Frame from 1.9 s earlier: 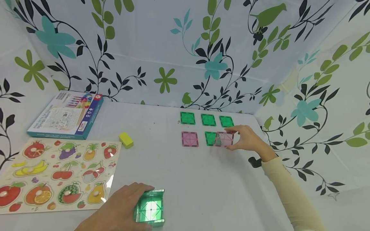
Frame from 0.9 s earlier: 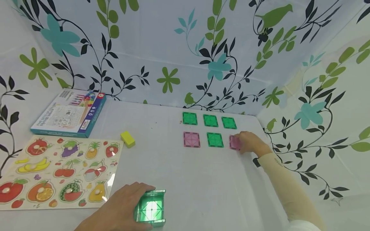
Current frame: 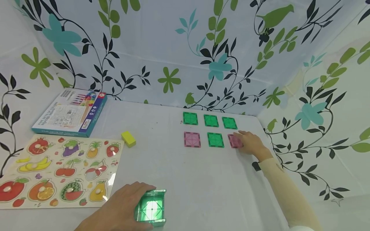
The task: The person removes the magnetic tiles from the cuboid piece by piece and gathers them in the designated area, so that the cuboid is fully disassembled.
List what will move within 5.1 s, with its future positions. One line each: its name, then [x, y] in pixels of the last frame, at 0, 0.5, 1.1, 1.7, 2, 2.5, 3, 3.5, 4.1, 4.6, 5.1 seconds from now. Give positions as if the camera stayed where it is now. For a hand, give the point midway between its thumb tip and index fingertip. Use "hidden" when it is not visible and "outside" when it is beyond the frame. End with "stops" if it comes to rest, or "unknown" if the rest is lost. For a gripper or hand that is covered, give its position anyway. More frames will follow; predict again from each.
green square magnetic tile: [153, 222] [154, 222] [154, 222] [153, 223] [152, 224] [151, 221] [162, 215] [195, 173] [194, 168] stops
left hand: [152, 206] [153, 207] [153, 206] [152, 207] [152, 202] [150, 196] stops
right hand: [233, 140] [204, 150] [162, 213] [153, 223] [152, 223] [156, 219] [167, 207] [196, 165] [194, 161] [190, 162] [192, 167]

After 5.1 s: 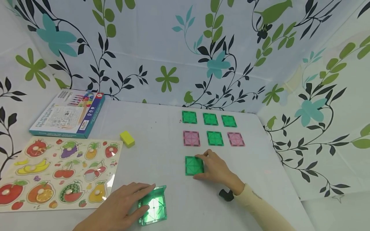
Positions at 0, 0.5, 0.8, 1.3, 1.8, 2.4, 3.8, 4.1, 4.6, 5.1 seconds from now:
green square magnetic tile: [154, 192] [154, 192] [153, 193] [151, 194] [152, 190] [154, 186] [218, 161] [222, 165] stops
left hand: [150, 196] [151, 197] [150, 196] [147, 201] [147, 199] [148, 203] stops
right hand: [192, 167] [178, 172] [163, 181] [158, 188] [159, 185] [159, 180] [219, 151] [223, 156] [220, 157] [217, 166]

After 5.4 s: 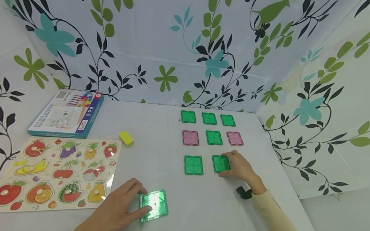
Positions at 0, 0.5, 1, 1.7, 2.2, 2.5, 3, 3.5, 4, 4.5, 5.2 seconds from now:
green square magnetic tile: [155, 205] [155, 205] [155, 205] [156, 206] [173, 185] [193, 171] [228, 159] [244, 163] stops
left hand: [147, 202] [148, 208] [149, 207] [149, 208] [150, 211] [151, 210] [149, 210] [150, 210] [150, 210] [150, 210] [153, 209]
right hand: [217, 164] [202, 162] [157, 202] [152, 208] [170, 186] [190, 173] [223, 160] [240, 164] [241, 165] [240, 163] [165, 189]

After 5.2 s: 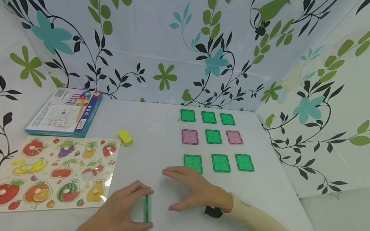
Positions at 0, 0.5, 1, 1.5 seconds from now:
green square magnetic tile: [147, 209] [149, 204] [150, 171] [159, 138]
left hand: [152, 209] [152, 205] [147, 192] [146, 192]
right hand: [164, 189] [145, 198] [144, 171] [154, 138]

